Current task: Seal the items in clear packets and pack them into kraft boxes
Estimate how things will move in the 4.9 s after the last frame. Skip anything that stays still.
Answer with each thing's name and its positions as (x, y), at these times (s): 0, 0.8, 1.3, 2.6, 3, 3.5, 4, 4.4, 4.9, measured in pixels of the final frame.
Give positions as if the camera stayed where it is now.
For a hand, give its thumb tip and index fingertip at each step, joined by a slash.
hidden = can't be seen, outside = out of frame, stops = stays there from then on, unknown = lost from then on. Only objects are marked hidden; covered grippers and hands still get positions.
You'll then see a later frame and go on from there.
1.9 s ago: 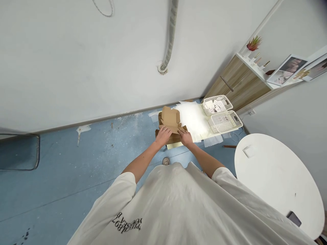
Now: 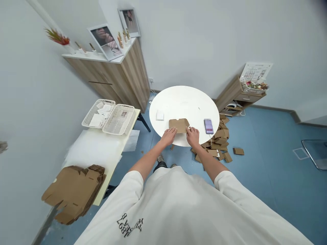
brown kraft mailer box: (179, 127) (178, 115) stops
left hand: (174, 135)/(178, 130) (170, 124)/(174, 122) (171, 127)/(174, 124) (177, 124)/(179, 119) (177, 123)/(180, 118) (177, 123)/(179, 119) (170, 121)/(170, 114) (171, 121)/(172, 118) (175, 122)/(176, 115)
right hand: (188, 133)/(186, 127) (182, 125)/(181, 122) (186, 126)/(188, 122) (187, 112)/(187, 111) (190, 109)/(187, 112) (181, 123)/(183, 115) stops

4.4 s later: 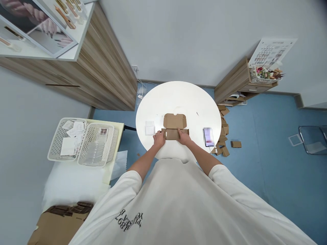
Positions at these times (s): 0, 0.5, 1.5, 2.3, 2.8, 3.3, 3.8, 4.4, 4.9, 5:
left hand: (164, 138)/(164, 132) (169, 139)/(170, 130) stops
right hand: (178, 139)/(178, 127) (178, 140)/(178, 127) (178, 140)/(178, 127) (187, 140)/(190, 136) (188, 139)/(189, 135) (187, 139)/(186, 135) (180, 141)/(181, 136) (179, 142)/(181, 136) (181, 140)/(180, 129) (181, 140)/(180, 129)

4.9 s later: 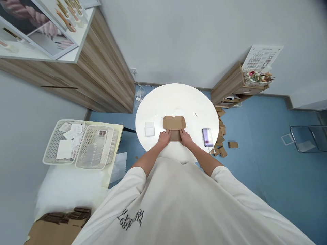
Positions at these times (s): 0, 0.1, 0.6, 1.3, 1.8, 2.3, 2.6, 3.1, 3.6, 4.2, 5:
white wrapped square packet: (150, 129) (150, 129) (150, 129) (153, 128) (175, 134) (176, 135) (175, 135) (175, 135) (175, 135) (175, 135) hidden
left hand: (168, 141)/(172, 131) (168, 141)/(172, 131) (149, 131)/(143, 130) (154, 131)/(150, 129) (171, 136)/(173, 133) (175, 139)/(178, 136) (175, 141)/(178, 137) (168, 127)/(164, 123) (164, 121)/(166, 124) (164, 121)/(167, 127) (166, 142)/(166, 134)
right hand: (181, 141)/(179, 130) (181, 141)/(179, 130) (180, 141)/(179, 131) (180, 141)/(178, 130) (181, 141)/(179, 131) (181, 141)/(179, 130) (180, 142)/(179, 131) (185, 127)/(185, 124) (190, 124)/(185, 127) (190, 123)/(183, 126) (182, 141)/(181, 136)

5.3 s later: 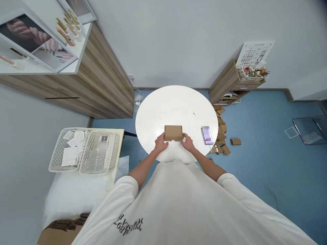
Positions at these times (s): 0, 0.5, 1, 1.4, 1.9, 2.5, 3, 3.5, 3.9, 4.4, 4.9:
brown kraft mailer box: (173, 133) (173, 131) (174, 131) (173, 131) (173, 131) (169, 138) (169, 139) (181, 138) (208, 141) (239, 145) (242, 141)
left hand: (167, 143)/(166, 133) (165, 132)/(166, 127) (166, 132)/(168, 128) (167, 141)/(166, 128) (165, 135)/(166, 129) (162, 147)/(162, 139) (164, 145)/(161, 136) (177, 145)/(175, 135) (204, 149)/(203, 138) (239, 154)/(238, 142) (235, 148)/(233, 137)
right hand: (182, 142)/(181, 134) (183, 132)/(182, 127) (183, 132)/(180, 126) (179, 141)/(180, 129) (178, 134)/(182, 126) (175, 146)/(177, 138) (174, 144)/(175, 141) (188, 145)/(187, 141) (218, 148)/(218, 144) (253, 152)/(251, 149) (247, 149)/(244, 146)

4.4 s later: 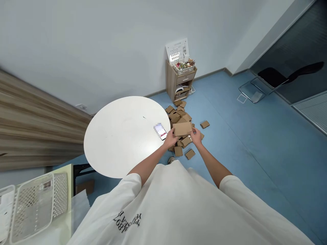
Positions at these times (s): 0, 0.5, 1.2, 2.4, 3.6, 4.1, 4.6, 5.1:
left hand: (179, 137)/(176, 127) (176, 133)/(173, 125) (164, 136)/(159, 129) (110, 166)/(108, 159) (60, 205)/(58, 199) (25, 219)/(24, 207) (28, 223)/(25, 210) (24, 223)/(22, 211)
right hand: (191, 130)/(193, 127) (189, 129)/(189, 127) (178, 130)/(178, 128) (128, 154)/(129, 151) (71, 186)/(72, 183) (32, 200)/(30, 200) (41, 198)/(40, 192) (33, 200)/(35, 199)

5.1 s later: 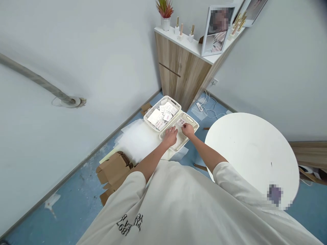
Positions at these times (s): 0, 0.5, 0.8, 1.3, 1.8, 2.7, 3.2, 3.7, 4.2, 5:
small clear plastic case: (180, 127) (209, 135) (228, 154) (240, 171) (241, 173) (240, 172) (242, 173) (241, 173) (245, 175) (245, 176)
left hand: (175, 137)/(179, 129) (200, 140)/(204, 132) (219, 156)/(221, 149) (233, 175)/(232, 168) (236, 174)/(237, 167) (237, 178)/(234, 169) unknown
right hand: (183, 128)/(182, 127) (215, 138)/(214, 137) (233, 159)/(232, 157) (247, 178)/(244, 174) (244, 182)/(241, 176) (244, 181)/(243, 172) (241, 184)/(242, 175) (242, 184)/(241, 175) (252, 182)/(248, 177) (252, 180)/(246, 177)

